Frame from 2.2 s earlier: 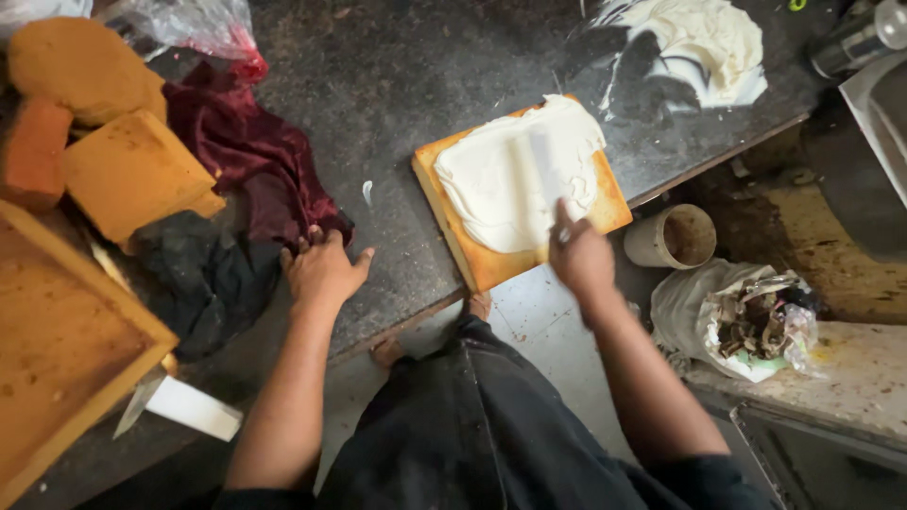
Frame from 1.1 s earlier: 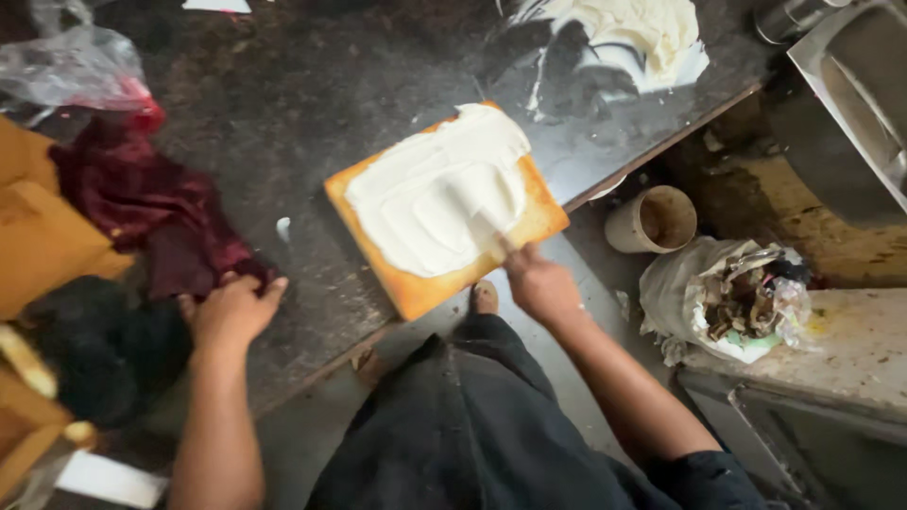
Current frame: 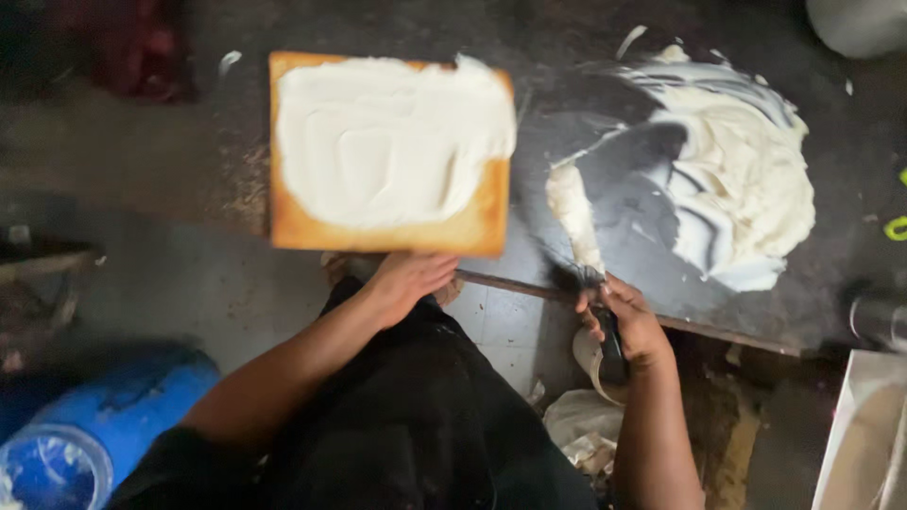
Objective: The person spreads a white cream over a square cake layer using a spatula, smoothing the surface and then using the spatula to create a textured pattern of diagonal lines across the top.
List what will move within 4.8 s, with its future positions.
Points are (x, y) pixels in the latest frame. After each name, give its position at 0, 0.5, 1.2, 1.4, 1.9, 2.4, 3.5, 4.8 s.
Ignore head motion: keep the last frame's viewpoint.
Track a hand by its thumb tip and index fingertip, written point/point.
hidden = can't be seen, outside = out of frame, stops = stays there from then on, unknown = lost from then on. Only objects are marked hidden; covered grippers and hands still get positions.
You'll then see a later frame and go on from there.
square frosted cake layer: (391, 153) (371, 122) (382, 55) (382, 55) (385, 74) (413, 122) stops
long metal spatula with black handle: (587, 258) (551, 164) (478, 115) (454, 127) (456, 132) (517, 174) (524, 176) (507, 215)
left hand: (427, 253)/(441, 248) (312, 216)/(340, 213) (286, 152)/(279, 141) (240, 157)/(238, 145) (208, 50)/(211, 37) (294, 153)/(284, 133) (323, 214)/(349, 214) (286, 157)/(338, 191)
right hand: (602, 286)/(584, 276) (577, 200)/(566, 171) (499, 157)/(492, 137) (496, 162)/(496, 144) (461, 197)/(462, 181) (510, 232)/(531, 201) (511, 239)/(517, 206) (532, 268)/(530, 235)

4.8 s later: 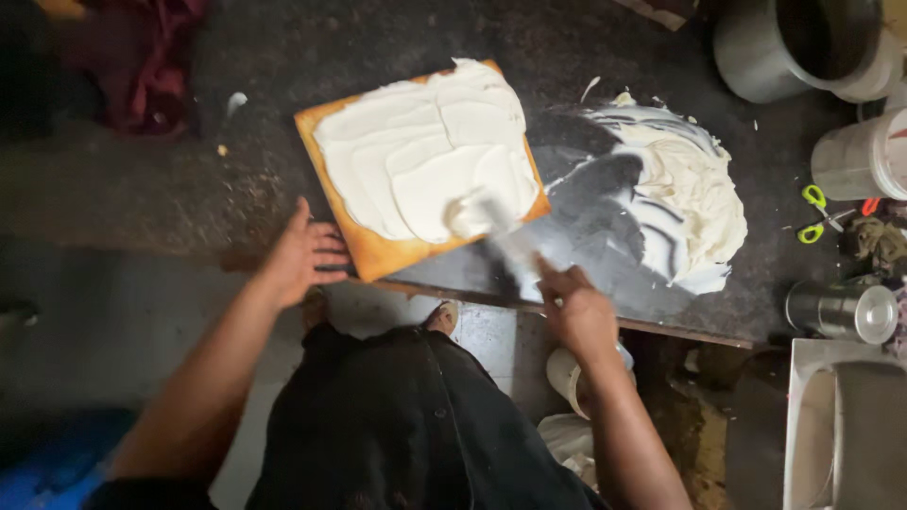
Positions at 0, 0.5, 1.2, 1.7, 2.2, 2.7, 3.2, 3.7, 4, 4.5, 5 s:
square frosted cake layer: (422, 167) (422, 167) (422, 167) (393, 139) (345, 145) (345, 145) (375, 166) (366, 171) (366, 171) (366, 171) (399, 167)
long metal spatula with black handle: (516, 248) (483, 228) (556, 227) (556, 100) (499, 208) (444, 251) (536, 228) (509, 160) (476, 201) (393, 235) (546, 206)
left hand: (301, 203)/(341, 234) (304, 217)/(346, 236) (279, 137)/(282, 129) (288, 190)/(289, 202) (275, 227)/(308, 234) (239, 191)/(263, 192) (260, 116)/(270, 103) (275, 253)/(289, 238) (280, 243)/(297, 231) (254, 217)/(275, 213) (285, 127)/(284, 112)
right hand: (542, 293)/(538, 264) (473, 285)/(477, 273) (516, 272)/(548, 252) (529, 133)/(541, 113) (510, 248)/(516, 219) (476, 283)/(476, 263) (512, 242)/(523, 222) (518, 207)/(523, 185) (484, 244)/(487, 221) (425, 271)/(419, 249) (522, 205)/(523, 202)

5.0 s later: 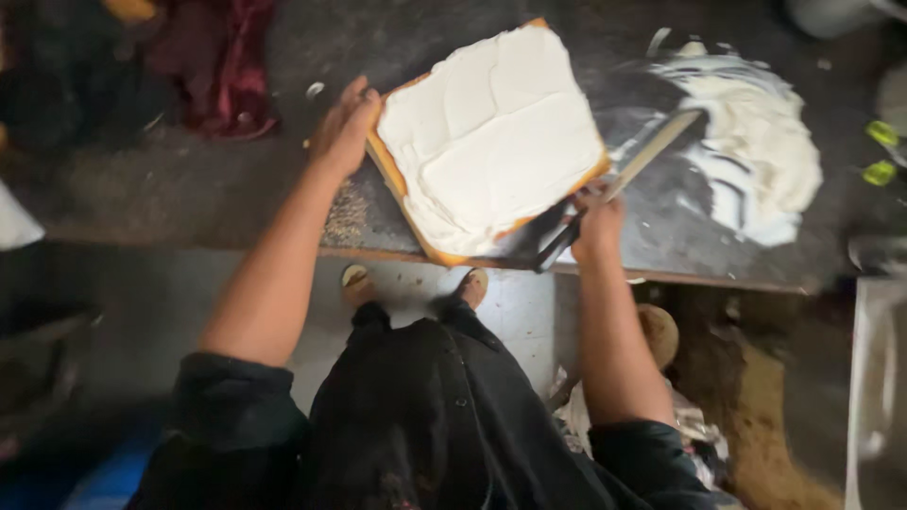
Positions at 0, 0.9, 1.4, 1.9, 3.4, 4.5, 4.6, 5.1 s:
square frosted cake layer: (486, 143) (467, 139) (467, 139) (467, 139) (467, 139) (467, 139) (486, 133) (491, 114)
long metal spatula with black handle: (621, 184) (573, 194) (473, 235) (617, 190) (542, 175) (628, 192) (641, 200) (633, 65)
left hand: (368, 101)/(360, 86) (409, 225)/(420, 232) (406, 232)/(434, 244) (360, 107)/(340, 87) (374, 218)/(380, 212) (358, 93)/(346, 75) (368, 69)/(367, 64) (398, 225)/(396, 214)
right hand: (596, 183)/(595, 179) (580, 236)/(586, 211) (486, 283)/(489, 253) (591, 238)/(612, 215) (551, 224)/(553, 201) (592, 215)/(606, 205) (604, 199)/(619, 188) (608, 76)/(617, 51)

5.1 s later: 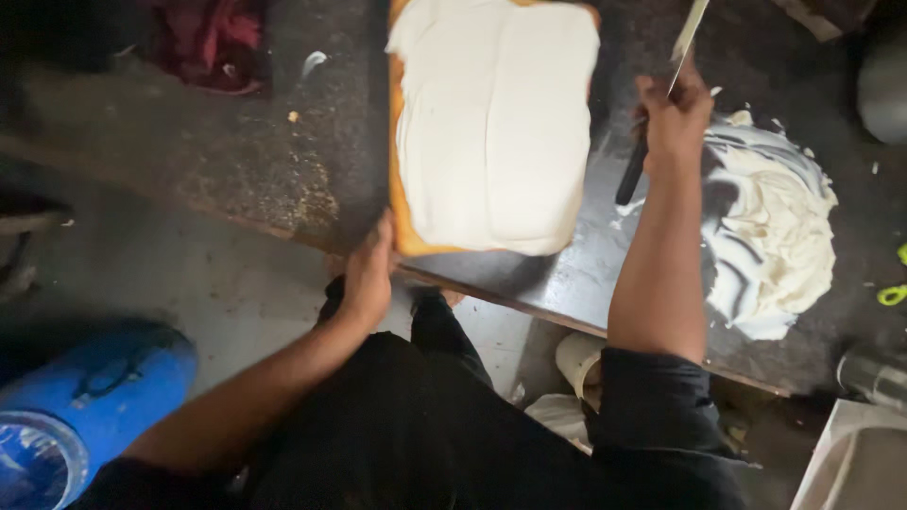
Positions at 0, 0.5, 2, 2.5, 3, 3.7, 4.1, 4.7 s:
square frosted cake layer: (492, 125) (485, 147) (485, 147) (509, 116) (496, 159) (496, 159) (496, 159) (508, 154)
long metal spatula with black handle: (669, 92) (606, 258) (640, 239) (694, 146) (630, 235) (472, 257) (440, 264) (633, 249)
left hand: (374, 226)/(380, 210) (398, 232)/(420, 240) (352, 54)/(358, 36) (356, 134)/(352, 116) (384, 227)/(395, 220) (381, 236)/(405, 231) (373, 230)/(408, 232) (380, 59)/(384, 38)
right hand: (638, 100)/(654, 72) (597, 300)/(614, 279) (587, 275)/(608, 255) (658, 163)/(669, 148) (618, 276)/(634, 258) (481, 307)/(487, 283) (442, 316)/(449, 291) (597, 246)/(619, 236)

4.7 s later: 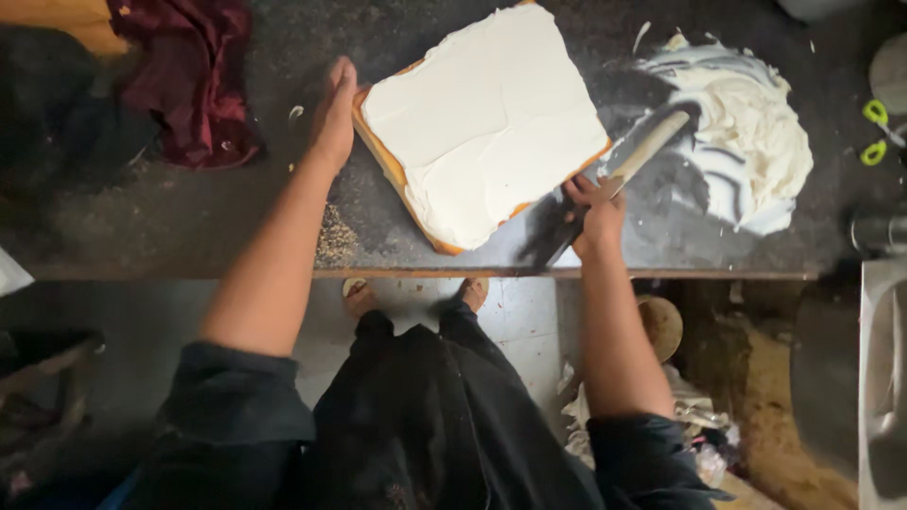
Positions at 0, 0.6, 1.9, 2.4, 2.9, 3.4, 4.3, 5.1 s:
square frosted cake layer: (482, 127) (452, 110) (479, 116) (495, 116) (502, 162) (511, 148) stops
long metal spatula with black handle: (618, 181) (589, 108) (627, 173) (593, 221) (613, 219) (459, 226) (652, 206) (702, 177)
left hand: (345, 74)/(340, 58) (392, 218)/(392, 211) (431, 220)/(441, 220) (356, 54)/(371, 50) (378, 218)/(405, 218) (381, 233)/(372, 204) (593, 255)/(580, 277) (641, 247)/(621, 266)
right hand: (586, 189)/(602, 175) (595, 147)/(603, 131) (604, 214)/(623, 193) (574, 231)/(585, 214) (603, 254)/(617, 236) (496, 268)/(492, 253) (711, 240)/(708, 224) (796, 198)/(807, 177)

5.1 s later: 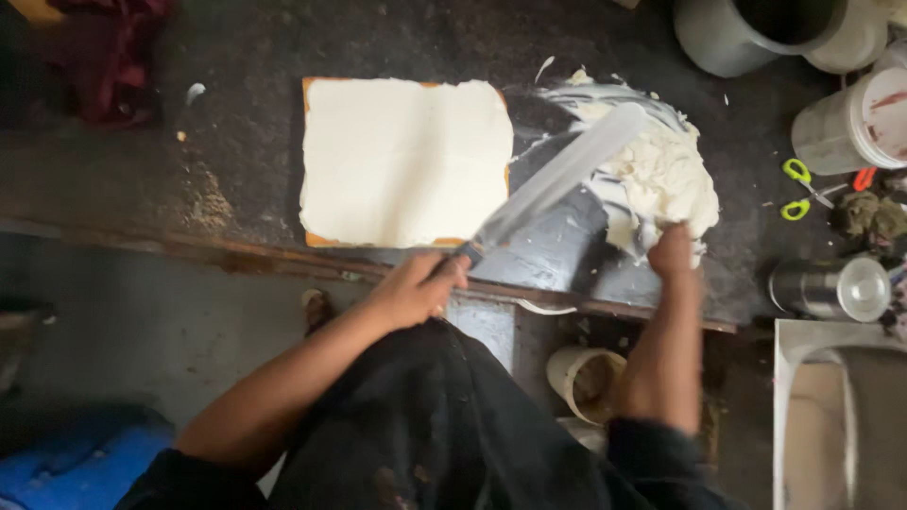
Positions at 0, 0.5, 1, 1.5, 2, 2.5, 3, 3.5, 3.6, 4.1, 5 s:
long metal spatula with black handle: (524, 205) (510, 194) (467, 221) (350, 213) (511, 232) (582, 216) (450, 176) (398, 179) (427, 194) (380, 179) (481, 160)
left hand: (461, 273)/(453, 294) (396, 257)/(395, 260) (245, 202)/(228, 181) (241, 199)/(225, 176) (250, 200)/(236, 179) (256, 204)/(237, 183) (250, 205)/(232, 185) (244, 205)/(229, 183) (244, 204)/(229, 183) (248, 202)/(234, 180) (260, 208)/(235, 177)
right hand: (670, 237)/(681, 217) (490, 252)/(510, 228) (464, 259)/(472, 254) (363, 259)/(368, 248) (506, 266)/(500, 251) (583, 248)/(585, 246) (458, 224)/(463, 216) (415, 222)/(416, 210) (433, 230)/(435, 217) (386, 222)/(391, 213) (474, 205)/(477, 201)

